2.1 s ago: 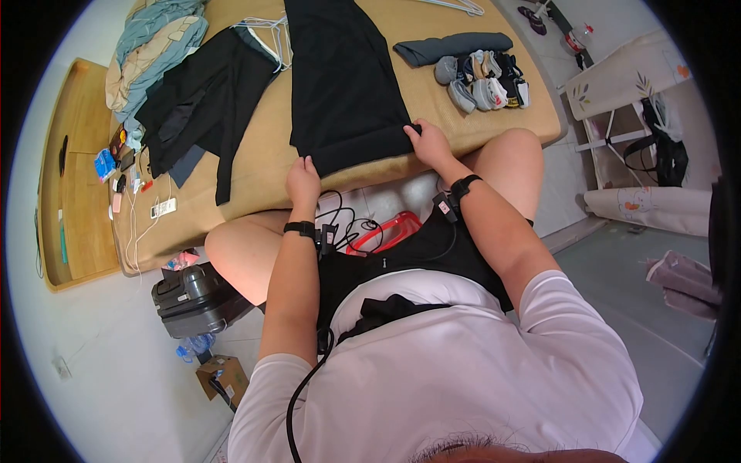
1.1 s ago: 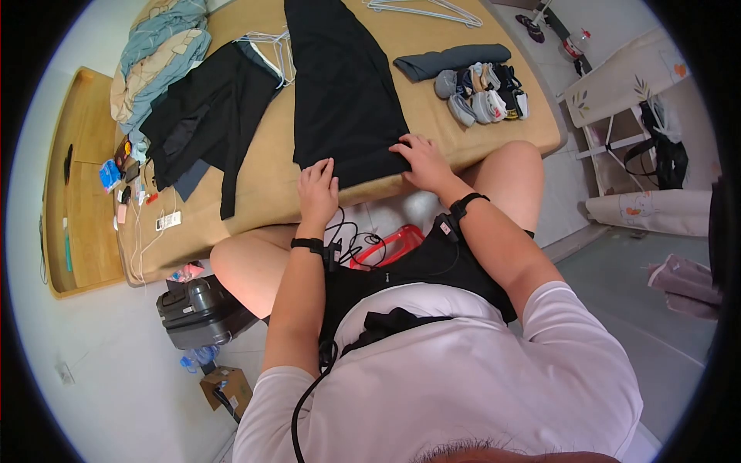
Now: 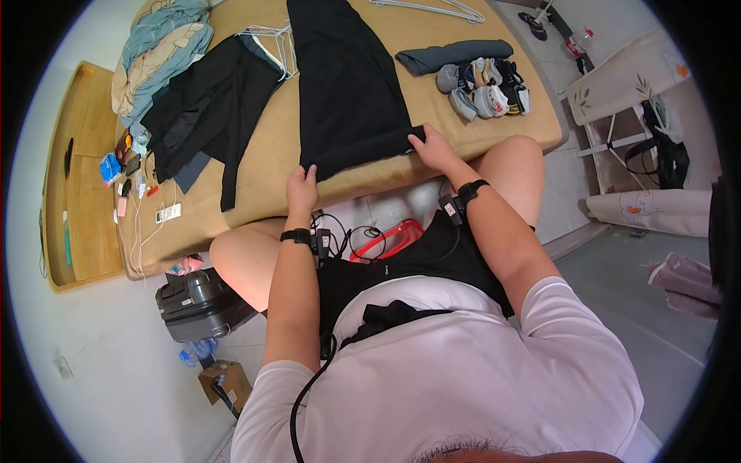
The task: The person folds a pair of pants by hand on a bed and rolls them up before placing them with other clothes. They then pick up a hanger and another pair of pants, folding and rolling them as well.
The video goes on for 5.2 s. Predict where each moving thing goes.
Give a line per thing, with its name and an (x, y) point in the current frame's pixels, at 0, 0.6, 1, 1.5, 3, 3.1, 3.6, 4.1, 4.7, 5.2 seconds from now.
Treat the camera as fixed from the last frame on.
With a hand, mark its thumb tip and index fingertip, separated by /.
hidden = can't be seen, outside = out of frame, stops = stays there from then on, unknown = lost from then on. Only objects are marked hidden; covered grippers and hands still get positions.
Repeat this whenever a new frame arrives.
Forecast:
left hand: (316, 165)/(313, 169) (316, 164)/(310, 169) (312, 164)/(303, 159) (350, 180)/(353, 151) (316, 163)/(305, 167) (314, 164)/(302, 164) (346, 174)/(345, 153) (325, 179)/(323, 157) (315, 164)/(306, 167) (312, 163)/(299, 159)
right hand: (409, 138)/(420, 133) (410, 142)/(422, 136) (408, 140)/(417, 122) (406, 163)/(384, 142) (408, 140)/(417, 132) (408, 140)/(417, 131) (401, 164)/(386, 144) (412, 155)/(404, 137) (410, 137)/(423, 133) (415, 133)/(427, 128)

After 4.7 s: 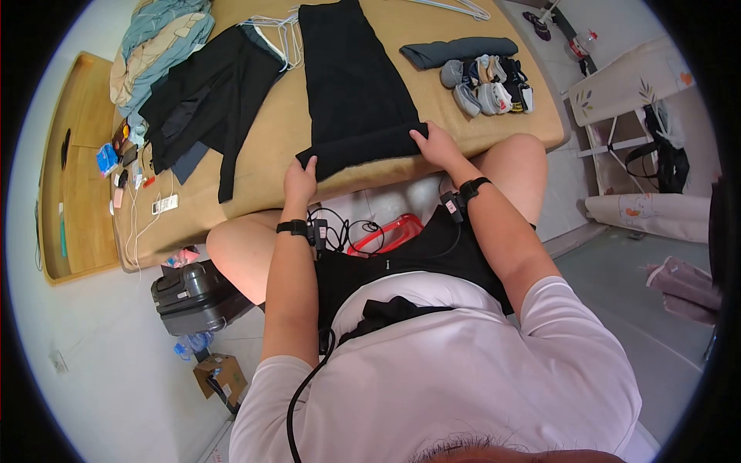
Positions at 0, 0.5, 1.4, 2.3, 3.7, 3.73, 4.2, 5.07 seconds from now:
left hand: (316, 156)/(306, 159) (313, 154)/(299, 150) (324, 165)/(320, 146) (313, 154)/(301, 156) (318, 152)/(309, 154) (319, 153)/(309, 155) (309, 151)/(290, 148) (332, 167)/(326, 139)
right hand: (413, 131)/(425, 127) (418, 127)/(430, 123) (413, 145)/(410, 126) (416, 132)/(419, 120) (412, 131)/(425, 124) (412, 131)/(425, 125) (420, 126)/(431, 121) (414, 147)/(408, 124)

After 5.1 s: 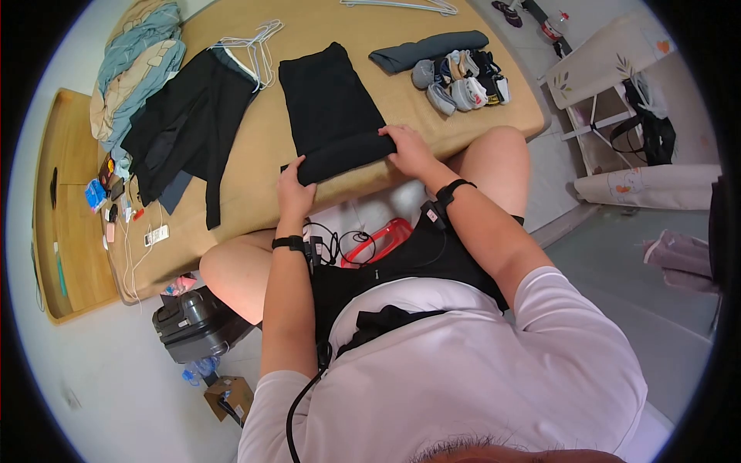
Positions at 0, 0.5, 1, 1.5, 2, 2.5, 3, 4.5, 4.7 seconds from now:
black pants: (332, 118) (334, 130) (334, 133) (333, 131) (335, 138) (337, 148) (336, 145) (332, 158) (324, 163)
left hand: (313, 183)/(304, 156) (303, 169)/(288, 169) (293, 170)/(274, 159) (317, 183)/(313, 154) (302, 169)/(287, 165) (285, 171)/(269, 171) (320, 182)/(312, 159) (302, 159)/(286, 166) (301, 163)/(286, 167)
right hand: (392, 153)/(383, 132) (387, 140)/(398, 130) (405, 125)/(409, 121) (392, 156)/(373, 136) (385, 142)/(390, 130) (399, 129)/(405, 133) (389, 159)/(374, 140) (354, 144)/(353, 126) (342, 157)/(341, 139)

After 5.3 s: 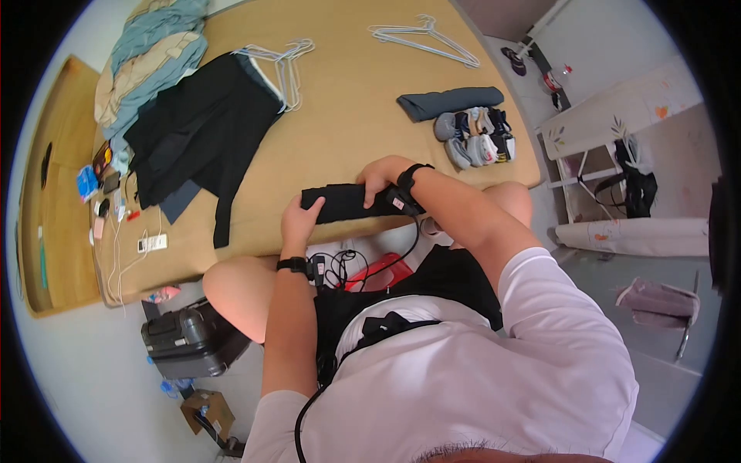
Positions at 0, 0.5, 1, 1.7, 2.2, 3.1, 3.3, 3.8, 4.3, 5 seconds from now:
black pants: (350, 203) (395, 123) (446, 75) (438, 77) (442, 79) (454, 79) stops
black drawstring pants: (203, 130) (203, 130) (203, 130) (203, 130) (203, 130) (197, 126) (198, 122) (169, 137) (185, 131) (266, 156)
white wire hanger: hidden hidden hidden hidden hidden (286, 65) (286, 64) (176, 99) (164, 85) (369, 80)
left hand: (322, 197)/(307, 197) (284, 180)/(302, 200) (283, 178)/(301, 200) (284, 183)/(301, 201) (284, 180)/(303, 198) (288, 100)/(280, 102) (283, 98)/(279, 102) (217, 134)/(232, 152) (231, 176)/(250, 190) (360, 192)/(324, 163)
right hand: (371, 208)/(368, 198) (397, 121)/(398, 126) (449, 71)/(448, 75) (437, 70)/(435, 67) (418, 73)/(421, 72) (374, 179)/(377, 189) (375, 179)/(377, 189) (373, 177)/(376, 188) (346, 158)/(336, 161) (383, 154)/(366, 128)

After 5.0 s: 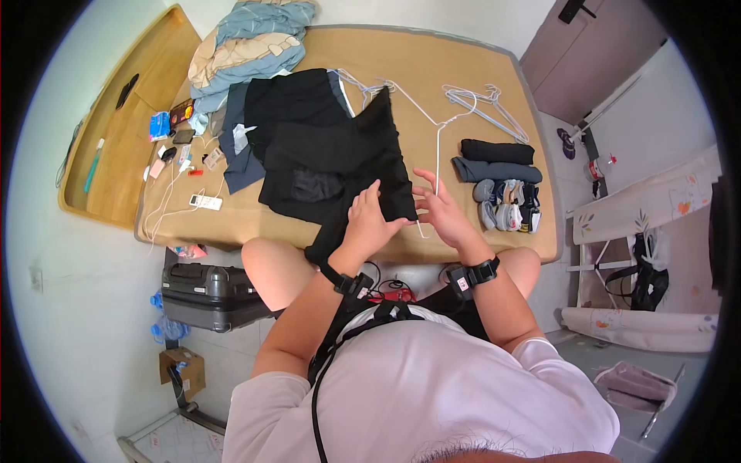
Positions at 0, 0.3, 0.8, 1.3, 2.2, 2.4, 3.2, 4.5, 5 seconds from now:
black drawstring pants: (336, 168) (332, 159) (349, 146) (381, 117) (405, 163) (385, 152) (334, 157) (356, 201) (354, 190)
white wire hanger: (431, 137) (425, 133) (444, 127) (476, 78) (475, 113) (449, 171) (485, 162) (485, 107) (489, 110)
left hand: (400, 218)/(381, 188) (386, 205)/(383, 197) (380, 185)/(374, 187) (412, 184)/(407, 179) (394, 130)/(382, 132) (369, 98)/(359, 99) (285, 91)/(289, 85) (381, 209)/(379, 205) (379, 200)/(378, 198)
right hand: (425, 194)/(418, 172) (432, 200)/(421, 176) (450, 193)/(439, 165) (500, 169)/(481, 126) (495, 183)/(475, 165) (464, 198)/(444, 196) (495, 192)/(489, 191) (513, 115)/(516, 116) (414, 196)/(419, 193)

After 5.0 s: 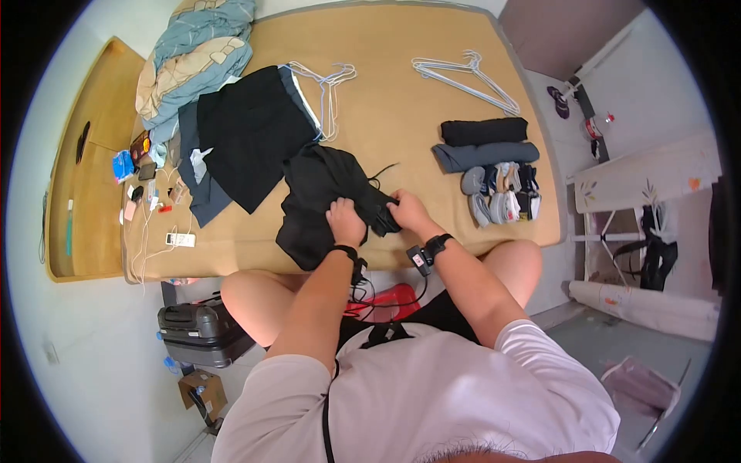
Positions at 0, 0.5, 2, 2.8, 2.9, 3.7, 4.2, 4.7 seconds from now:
black drawstring pants: (326, 199) (376, 236) (367, 146) (372, 176) (372, 177) (361, 179) (367, 174) (368, 181)
left hand: (355, 209)/(353, 207) (255, 192)/(251, 197) (348, 266)/(355, 249) (324, 271)/(320, 261) (326, 274)/(320, 264) (385, 253)/(377, 227) (287, 246)/(277, 224) (317, 255)/(315, 241)
right hand: (393, 200)/(399, 194) (499, 222)/(501, 223) (406, 209)/(408, 191) (451, 239)/(453, 221) (451, 242)/(451, 223) (411, 228)/(414, 226) (476, 218)/(477, 206) (454, 246)/(457, 228)

